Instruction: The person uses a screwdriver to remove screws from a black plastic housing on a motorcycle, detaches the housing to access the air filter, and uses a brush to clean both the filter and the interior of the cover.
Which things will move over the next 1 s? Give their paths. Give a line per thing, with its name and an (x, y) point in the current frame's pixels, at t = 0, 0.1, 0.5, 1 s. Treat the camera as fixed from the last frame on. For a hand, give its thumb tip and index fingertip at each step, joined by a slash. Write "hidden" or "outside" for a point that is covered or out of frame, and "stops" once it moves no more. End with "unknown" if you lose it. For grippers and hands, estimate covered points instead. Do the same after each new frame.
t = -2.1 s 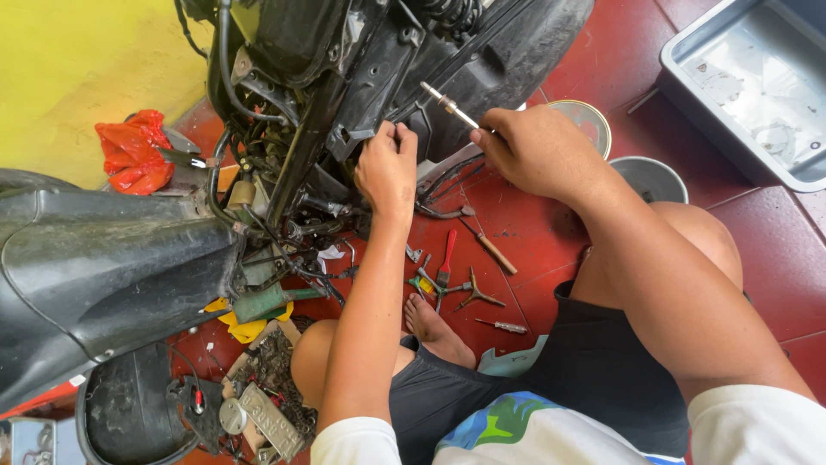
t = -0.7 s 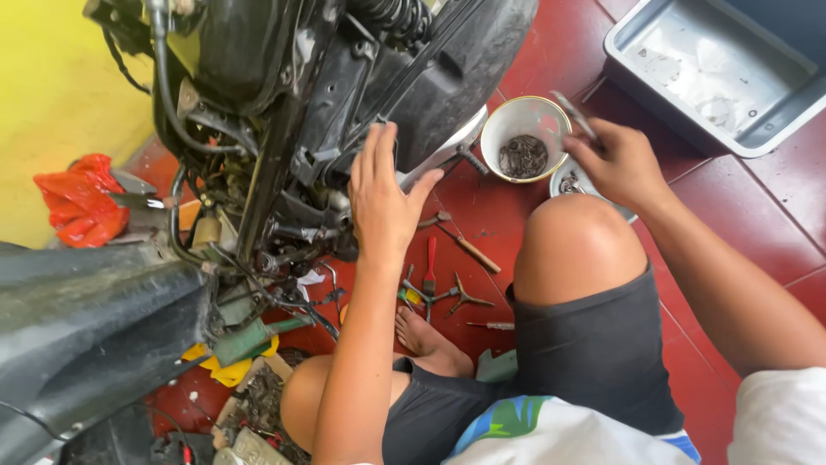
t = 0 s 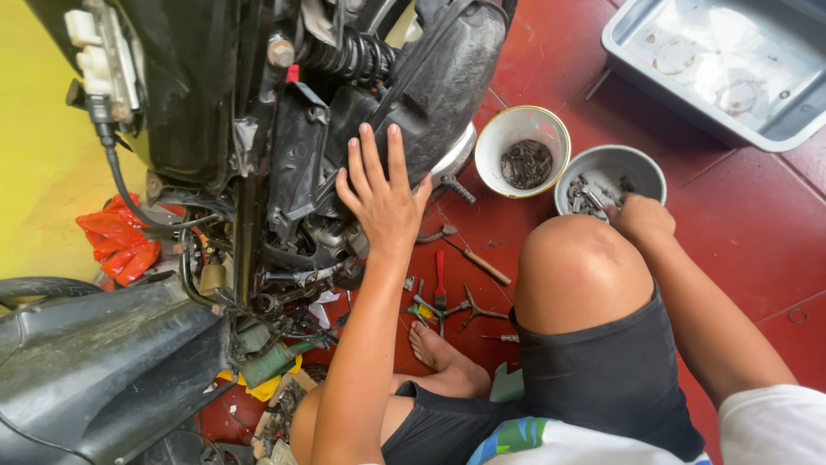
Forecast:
slim metal screwdriver: (612, 200) (615, 187) (552, 165) (538, 55)
left hand: (427, 164)/(393, 129) (428, 164)/(393, 129) (463, 150)/(408, 91) (467, 136)/(418, 80)
right hand: (610, 206)/(623, 204) (612, 188)/(620, 199) (558, 180)/(541, 178) (554, 65)/(527, 62)

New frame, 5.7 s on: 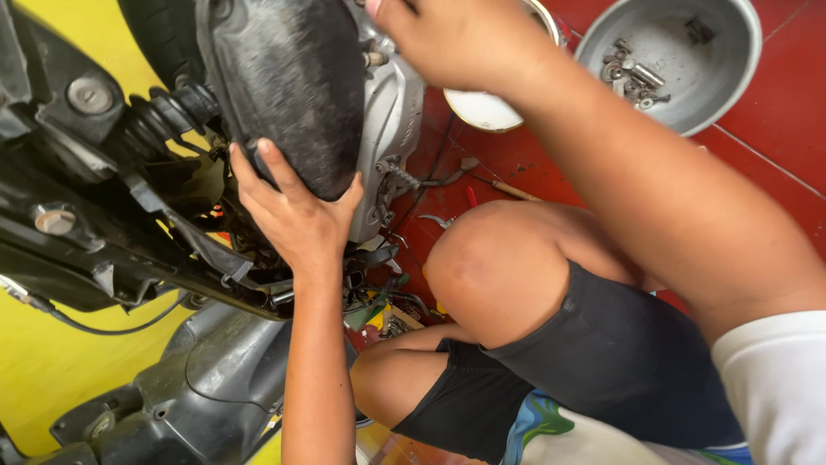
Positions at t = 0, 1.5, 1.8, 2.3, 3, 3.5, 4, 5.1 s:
slim metal screwdriver: hidden outside (368, 4) outside outside outside outside outside
right hand: outside/(388, 24) outside/(370, 45) (349, 17)/outside (346, 5)/(372, 14) outside/(356, 34) outside/(359, 23) outside/(381, 3) outside

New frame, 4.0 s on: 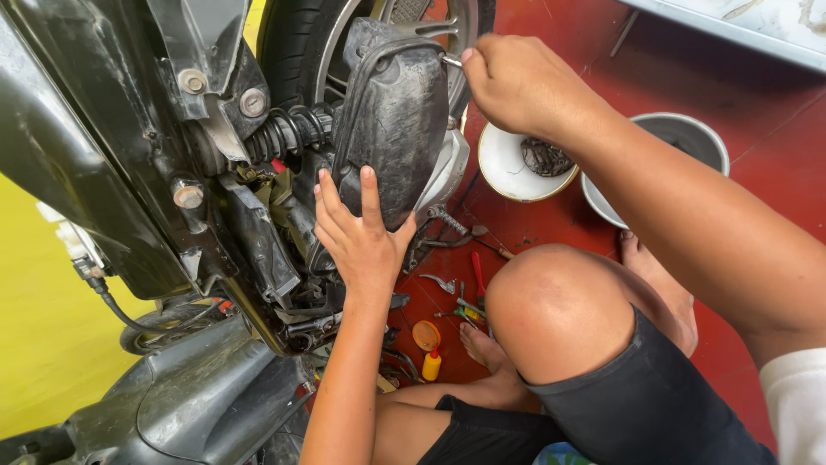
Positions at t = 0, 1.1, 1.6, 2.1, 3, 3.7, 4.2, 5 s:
slim metal screwdriver: (461, 65) (463, 53) (468, 88) (466, 85) (466, 76) (464, 76) (461, 77) (468, 69)
right hand: (465, 52)/(487, 83) (459, 62)/(448, 70) (473, 96)/(460, 62) (469, 94)/(459, 62) (469, 88)/(457, 59) (468, 90)/(458, 56) (469, 88)/(454, 71) (448, 76)/(474, 59)

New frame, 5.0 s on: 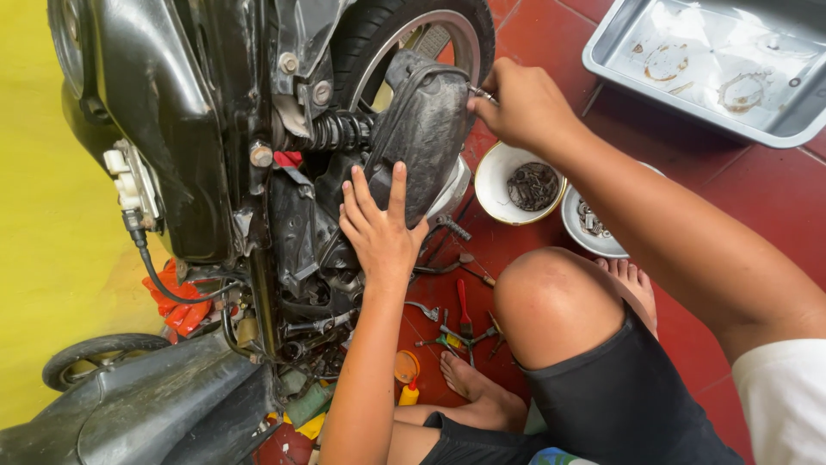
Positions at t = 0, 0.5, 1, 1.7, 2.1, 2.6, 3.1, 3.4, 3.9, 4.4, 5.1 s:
slim metal screwdriver: (489, 98) (500, 120) (493, 195) (478, 174) (494, 113) (494, 125) (497, 124) (498, 122) (498, 120) (505, 110) (484, 104)
left hand: (426, 219)/(397, 167) (476, 219)/(445, 188) (495, 240)/(512, 245) (495, 221)/(505, 223) (421, 184)/(402, 164) (434, 165)/(374, 128) (434, 167)/(375, 130) (433, 168)/(374, 130) (433, 169)/(374, 132) (431, 166)/(372, 130) (425, 166)/(370, 131)
right hand: (474, 102)/(494, 92) (489, 99)/(481, 113) (494, 179)/(475, 179) (490, 196)/(471, 205) (502, 130)/(498, 133) (506, 139)/(495, 141) (510, 141)/(498, 140) (512, 140)/(501, 136) (511, 147)/(504, 132) (520, 103)/(504, 125) (492, 104)/(498, 136)

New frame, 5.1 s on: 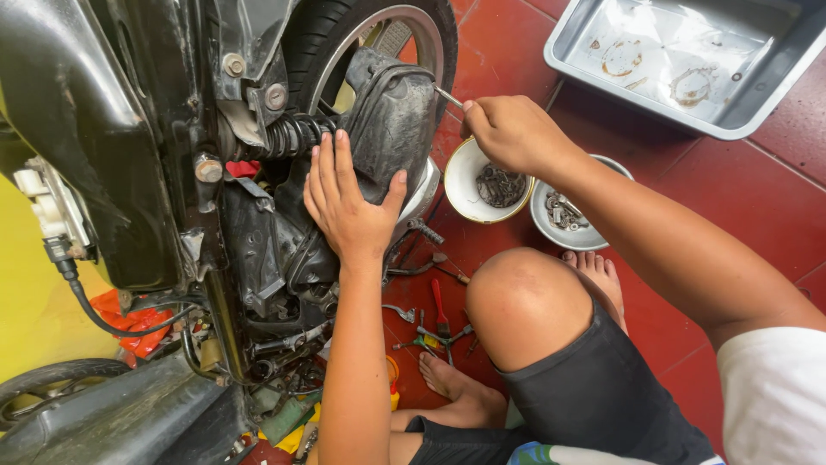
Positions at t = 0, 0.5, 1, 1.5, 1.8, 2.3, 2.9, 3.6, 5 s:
slim metal screwdriver: (460, 105) (466, 106) (465, 103) (462, 106) (475, 79) (468, 73) (458, 179) (462, 168) (444, 182)
right hand: (468, 104)/(475, 137) (461, 104)/(486, 124) (467, 112)/(472, 110) (459, 113)/(469, 117) (451, 91)/(459, 97) (435, 85)/(437, 92) (470, 181)/(452, 171) (475, 180)/(452, 166) (455, 189)/(440, 190)

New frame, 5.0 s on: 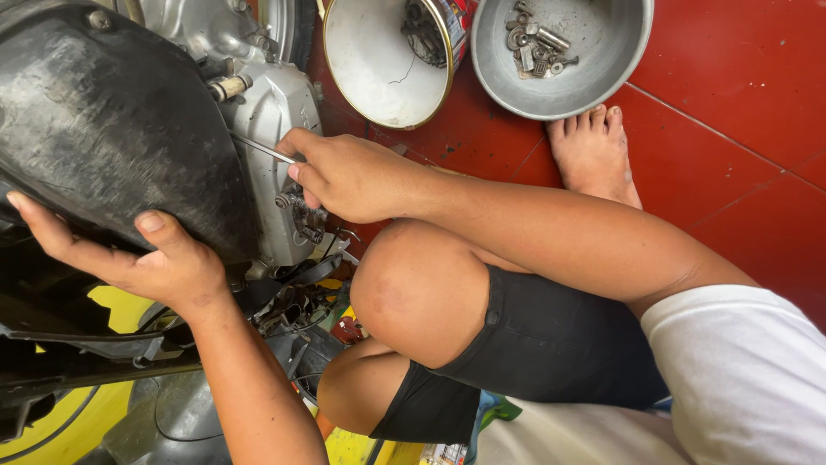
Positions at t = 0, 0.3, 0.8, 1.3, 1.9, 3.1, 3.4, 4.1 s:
slim metal screwdriver: (277, 156) (277, 159) (277, 154) (269, 152) (280, 159) (282, 167) (282, 169) (306, 189)
left hand: (143, 220)/(23, 207) (143, 220)/(25, 207) (143, 222)/(22, 210) (138, 216)/(27, 207) (140, 218)/(32, 208) (173, 199)/(111, 210) unknown
right hand: (292, 169)/(284, 162) (293, 171)/(283, 164) (296, 170)/(283, 158) (283, 163)/(262, 157) (285, 178)/(302, 178) (255, 144)/(277, 156) (266, 155)/(288, 175) (252, 165)/(266, 181)

